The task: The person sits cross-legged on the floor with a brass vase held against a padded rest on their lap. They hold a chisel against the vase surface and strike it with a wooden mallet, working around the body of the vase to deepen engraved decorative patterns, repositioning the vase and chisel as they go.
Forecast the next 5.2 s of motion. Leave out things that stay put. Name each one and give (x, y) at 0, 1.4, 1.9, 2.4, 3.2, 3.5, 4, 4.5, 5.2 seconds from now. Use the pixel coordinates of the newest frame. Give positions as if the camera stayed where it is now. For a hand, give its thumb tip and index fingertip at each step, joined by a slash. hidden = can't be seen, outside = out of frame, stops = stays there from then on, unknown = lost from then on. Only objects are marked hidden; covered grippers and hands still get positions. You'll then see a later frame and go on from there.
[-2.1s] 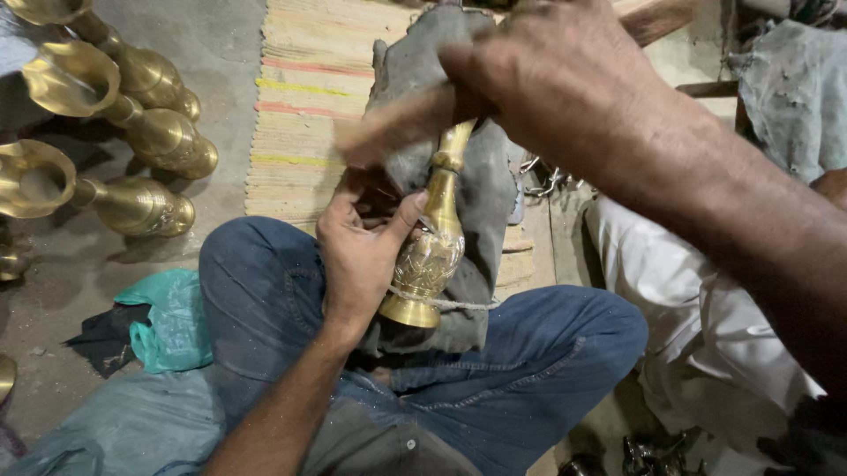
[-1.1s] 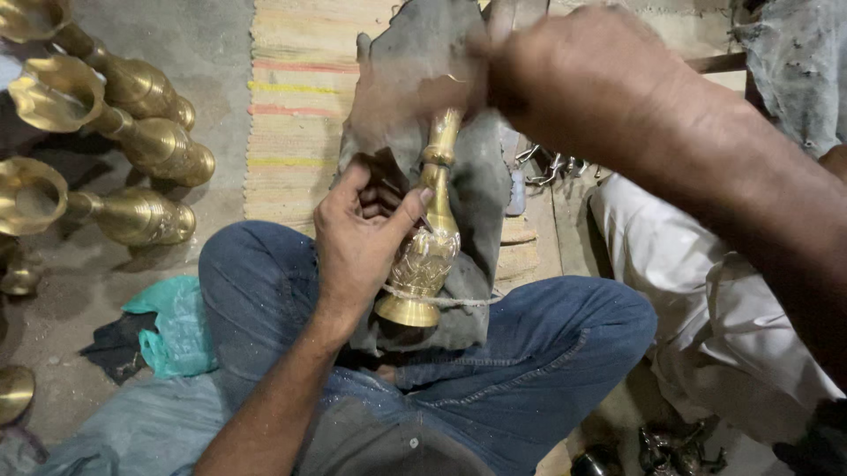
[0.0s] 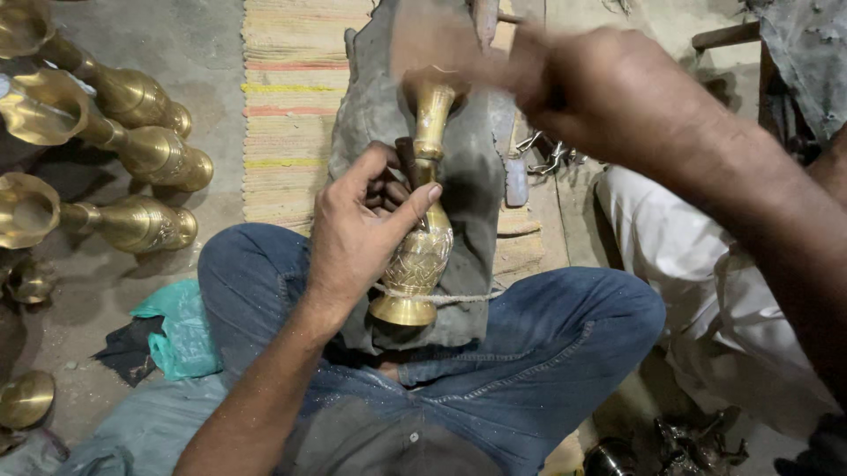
wooden mallet stick: (523, 73) (558, 119) (558, 102) (549, 111) (460, 236) (468, 230) stops
small metal chisel: (412, 172) (431, 180) (439, 174) (408, 171) (357, 207) (355, 213) (345, 203) (357, 207) (356, 207)
left hand: (435, 192)/(406, 186) (450, 199)/(426, 161) (453, 201)/(431, 173) (429, 191)/(412, 166) (372, 212)/(362, 210) (368, 226)/(356, 214) (358, 217)/(357, 215) (367, 219)/(362, 212) (367, 218)/(363, 212)
right hand: (538, 102)/(545, 86) (549, 132)/(555, 105) (555, 118)/(560, 95) (554, 132)/(563, 112) (422, 250)/(461, 224) (437, 255)/(457, 218) (438, 251)/(456, 203) (444, 250)/(456, 208) (446, 246)/(455, 208)

